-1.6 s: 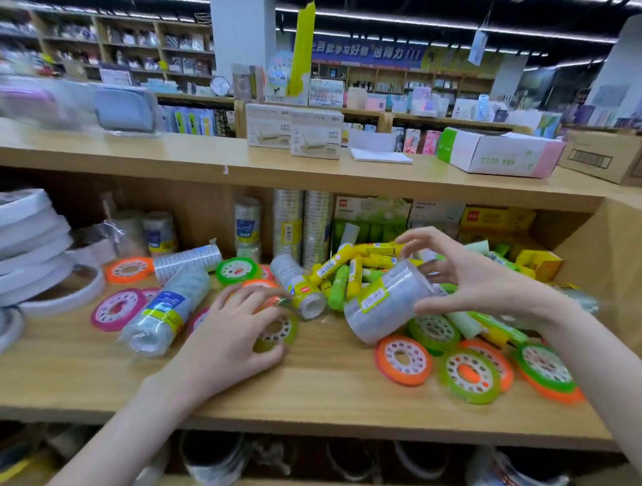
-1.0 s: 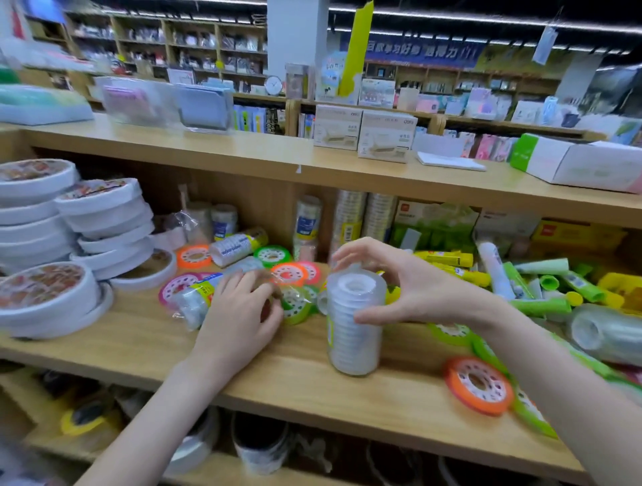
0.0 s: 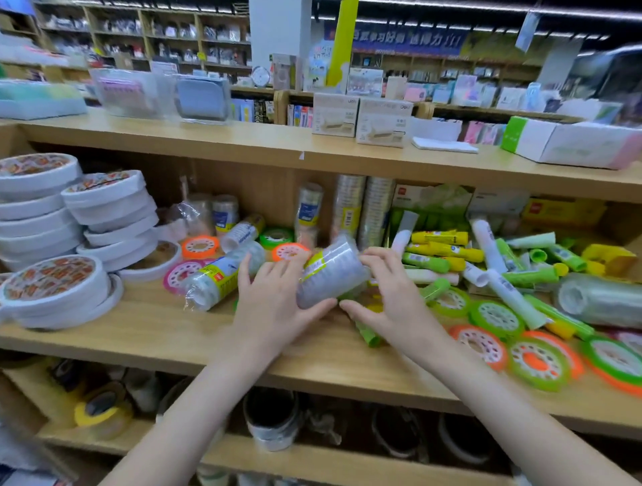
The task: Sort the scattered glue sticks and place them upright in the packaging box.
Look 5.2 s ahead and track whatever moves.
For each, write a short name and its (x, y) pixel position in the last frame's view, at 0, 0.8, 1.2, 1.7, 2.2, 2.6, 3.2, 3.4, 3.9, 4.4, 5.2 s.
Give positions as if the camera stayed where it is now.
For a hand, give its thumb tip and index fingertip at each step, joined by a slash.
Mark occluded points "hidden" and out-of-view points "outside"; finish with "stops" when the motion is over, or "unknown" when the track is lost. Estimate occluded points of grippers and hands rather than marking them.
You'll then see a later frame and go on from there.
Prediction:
stack of clear tape rolls: (331, 273) (299, 226) (294, 227) stops
green glue stick: (367, 332) (367, 332) (367, 332) (331, 307) (336, 285) (335, 283) (376, 266) (424, 274) (485, 299) (474, 286) (435, 292)
yellow glue stick: hidden hidden hidden hidden (382, 286) (374, 288) (412, 271) (495, 256) (525, 240) (547, 262) (547, 262)
yellow glue stick: (380, 307) (380, 307) (380, 307) (372, 300) (381, 301) (377, 302) (456, 297) (473, 292) stops
left hand: (334, 299)/(306, 254) (275, 303)/(259, 284) (303, 325)/(320, 298) (329, 314)/(317, 306) (330, 294)/(323, 282) (333, 292)/(323, 285) (364, 274)/(349, 273) (401, 281)/(387, 279) (467, 305)/(435, 276) (452, 306)/(458, 276) (406, 289)/(404, 270)
right hand: (341, 299)/(351, 262) (303, 228)/(301, 205) (350, 256)/(343, 247) (354, 303)/(337, 260) (378, 311)/(383, 282) (391, 319)/(385, 296) (426, 283)/(418, 262) (498, 272)/(497, 246) (543, 247)/(541, 222) (555, 294)/(529, 274) (469, 351)/(439, 311)

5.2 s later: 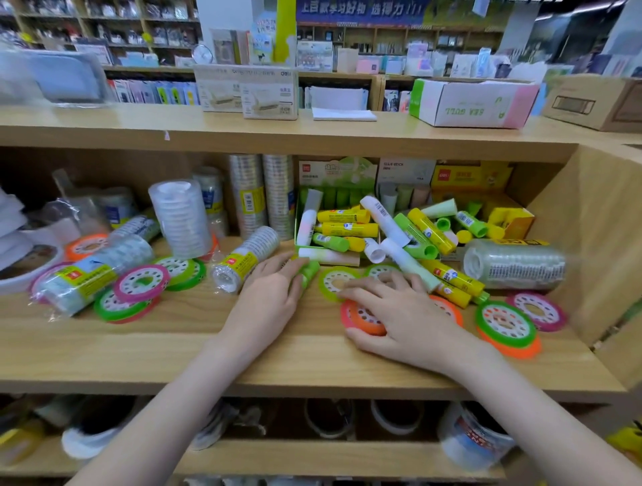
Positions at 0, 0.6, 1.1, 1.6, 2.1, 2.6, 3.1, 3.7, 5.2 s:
wide tape pack with yellow label: (515, 266) (515, 266) (515, 266) (515, 266) (515, 266) (515, 266) (515, 266) (515, 266) (553, 304)
green glue stick: (307, 274) (277, 277) stops
green tape roll: (506, 323) (499, 332) (493, 340) (509, 319) (528, 313) (491, 336) (462, 318) (337, 257) (232, 292)
orange tape roll: (513, 346) (513, 346) (513, 346) (513, 346) (513, 346) (463, 338) (436, 313) (313, 254) (201, 319)
magenta tape roll: (537, 311) (537, 311) (537, 311) (518, 313) (501, 314) (477, 348) (446, 318) (322, 256) (220, 313)
orange tape roll: (367, 317) (387, 312) (373, 316) hidden hidden hidden (343, 280) (251, 246) (132, 271)
lime tape roll: (434, 331) (430, 325) (423, 326) (409, 322) (398, 312) (393, 322) (331, 288) (238, 251) (167, 270)
orange tape roll: (447, 311) (447, 311) (447, 311) (447, 311) (447, 311) (412, 327) (332, 294) (230, 252) (184, 268)
pink tape roll: (349, 315) (360, 316) hidden hidden hidden hidden hidden (294, 315) (294, 315)
left hand: (302, 272)/(305, 251) (364, 317)/(370, 287) (373, 333)/(385, 305) (426, 345)/(410, 301) (416, 312)/(397, 304) (412, 348)/(398, 314) (349, 299)/(344, 263) (268, 253)/(249, 220) (365, 325)/(369, 288)
right hand: (347, 331)/(334, 291) (435, 319)/(423, 293) (475, 361)/(470, 328) (489, 338)/(498, 295) (502, 326)/(509, 306) (458, 351)/(461, 314) (426, 322)/(424, 289) (310, 271)/(314, 228) (478, 305)/(464, 273)

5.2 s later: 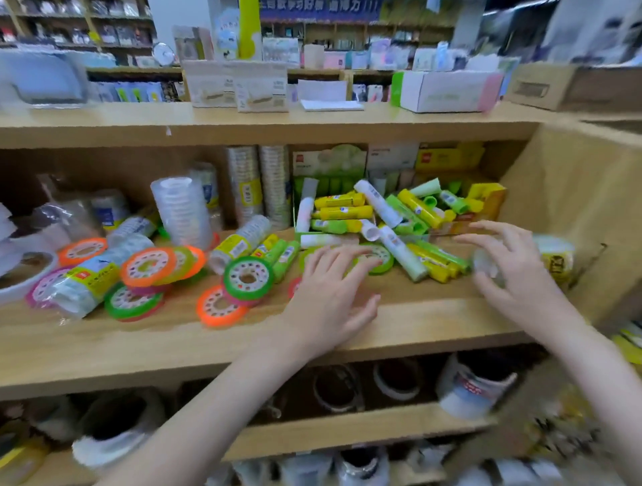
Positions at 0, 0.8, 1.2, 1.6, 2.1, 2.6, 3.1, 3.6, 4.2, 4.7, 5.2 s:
wide tape pack with yellow label: (532, 263) (374, 220) (129, 228) (23, 307) stops
green glue stick: (274, 252) (274, 252) (274, 252) (274, 252) (274, 252) (274, 252) (274, 252) (266, 270) (276, 244) (310, 158) (478, 168)
yellow glue stick: (264, 246) (264, 246) (264, 246) (264, 246) (264, 246) (264, 246) (264, 246) (263, 259) (279, 214) (295, 168) (463, 174)
green glue stick: (285, 261) (285, 261) (285, 261) (285, 261) (285, 261) (285, 261) (278, 265) hidden hidden (316, 197) hidden
green tape roll: (248, 278) (248, 278) (248, 278) (248, 278) (248, 278) (243, 284) (205, 289) (211, 290) (219, 292) (212, 289) (205, 286)
orange tape roll: (222, 306) (222, 306) (222, 306) (222, 306) (222, 306) (233, 318) (208, 317) hidden hidden hidden (182, 312)
pink tape roll: (296, 289) (296, 289) (296, 289) (296, 289) (296, 289) (322, 302) (277, 301) stops
left hand: (378, 294)/(377, 262) (296, 269)/(296, 246) (99, 289)/(73, 262) (2, 353)/outside (61, 326)/(50, 287) (255, 316)/(253, 281) (215, 303)/(205, 285) (237, 293)/(237, 279) (227, 287)/(226, 279) (234, 261)/(239, 247) (336, 234)/(337, 225)
right hand: (473, 267)/(457, 242) (356, 231)/(349, 162) (90, 232)/(119, 178) outside/(5, 271) (189, 250)/(204, 239) (305, 325)/(296, 295) (256, 263)/(248, 245) (257, 277)/(255, 252) (267, 247)/(260, 231) (303, 154)/(293, 172) (473, 167)/(472, 171)

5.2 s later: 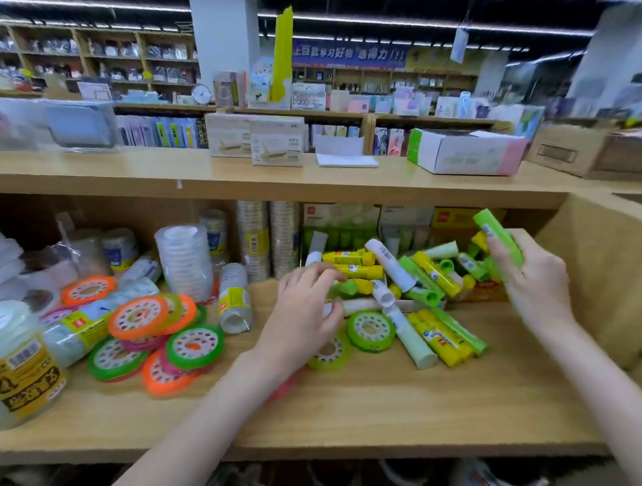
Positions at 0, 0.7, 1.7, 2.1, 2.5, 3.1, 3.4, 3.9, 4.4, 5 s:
green glue stick: (499, 236) hidden (519, 320) (525, 328) (524, 333) (522, 342) stops
yellow glue stick: (483, 241) hidden (501, 322) (506, 332) (490, 322) (509, 343) stops
pink tape roll: (284, 386) (284, 386) (284, 386) (284, 386) (284, 386) (265, 386) (242, 395) (201, 406) (201, 317) (171, 313)
lime tape roll: (328, 351) (328, 351) (328, 351) (328, 351) (328, 351) (328, 351) (328, 351) (269, 325) (243, 335) (243, 335)
green tape roll: (370, 330) (370, 330) hidden hidden hidden (361, 347) (330, 359) (296, 327) (271, 343) (262, 311)
left hand: (340, 298)/(342, 286) (432, 279)/(418, 271) (427, 323)/(425, 312) (422, 346)/(422, 340) (403, 342)/(408, 330) (285, 381)/(291, 343) (258, 395)/(262, 370) (229, 405)/(216, 378) (214, 319)/(210, 290) (171, 338)/(169, 323)
right hand: (493, 238)/(492, 238) (487, 244)/(508, 242) (486, 327)/(496, 293) (498, 330)/(494, 304) (489, 348)/(477, 330) (352, 377)/(348, 335) (296, 418)/(288, 345) (269, 337)/(271, 319) (244, 355)/(250, 331) (238, 338)/(245, 305)

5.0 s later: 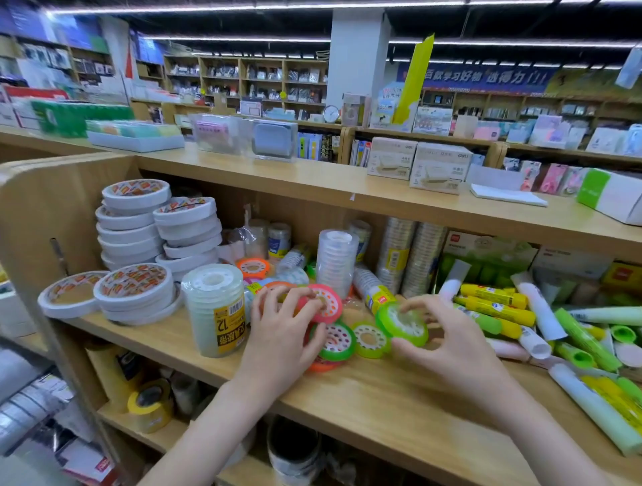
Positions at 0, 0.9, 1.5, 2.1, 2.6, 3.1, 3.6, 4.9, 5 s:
stack of clear tape rolls: (336, 262) (381, 243) (315, 250) (356, 271) (358, 287) (362, 293) stops
pink tape roll: (320, 304) (317, 297) (309, 294) (312, 293) (310, 294) (310, 294) (310, 294) hidden hidden
green tape roll: (402, 324) (351, 317) stops
white glue stick: (507, 350) (507, 350) (507, 350) (507, 350) (507, 350) (483, 383) (530, 412) (567, 366) (564, 368)
pale mint glue stick: (597, 409) (597, 409) (597, 409) (597, 409) (597, 409) (597, 409) (597, 409) (622, 448) (618, 447)
left hand: (323, 325)/(319, 311) (310, 315)/(307, 295) (307, 312)/(297, 286) (303, 312)/(308, 286) (316, 339)/(307, 311) (402, 361)/(391, 324) (455, 386)/(450, 367) (625, 430)/(611, 410) (610, 426)/(591, 409)
right hand: (384, 342)/(395, 314) (373, 271)/(383, 248) (316, 247)/(332, 219) (364, 301)/(382, 282) (363, 317)/(383, 313) (469, 351)/(473, 352) (543, 431)/(540, 397) outside outside

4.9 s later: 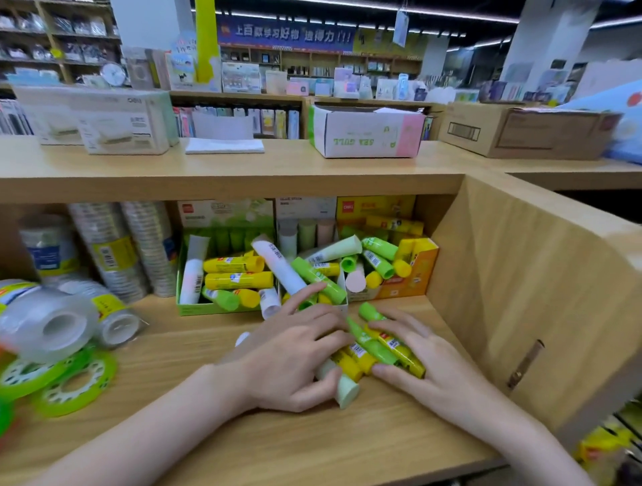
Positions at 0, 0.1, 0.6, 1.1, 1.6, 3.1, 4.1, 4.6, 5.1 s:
green glue stick: (374, 316) (371, 316) (370, 324) (382, 310) (394, 297) (351, 276) stops
yellow glue stick: (397, 352) (394, 349) (370, 345) (395, 338) (401, 314) (373, 296) stops
white glue stick: (246, 341) (238, 346) (200, 336) (186, 354) (186, 354) hidden hidden hidden hidden
pale mint glue stick: (339, 383) (335, 385) (310, 386) hidden hidden (308, 358) stops
green glue stick: (369, 342) (356, 337) (338, 342) (369, 344) (373, 333) (357, 323) stops
green glue stick: (381, 248) (381, 248) (381, 248) (381, 248) (381, 248) (381, 248) (416, 238) hidden hidden
left hand: (342, 363)/(343, 343) (332, 364)/(326, 351) (306, 360)/(322, 336) (359, 371)/(370, 311) (385, 357)/(396, 300) (370, 299)/(364, 297) (347, 282)/(353, 252) (334, 276)/(334, 258) (336, 277)/(337, 272)
right hand: (372, 369)/(359, 324) (370, 361)/(355, 330) (355, 372)/(362, 303) (404, 350)/(392, 329) (417, 311)/(420, 285) (431, 265)/(412, 235) (428, 242)/(440, 228) (381, 231)/(363, 223) (375, 245)/(379, 232)

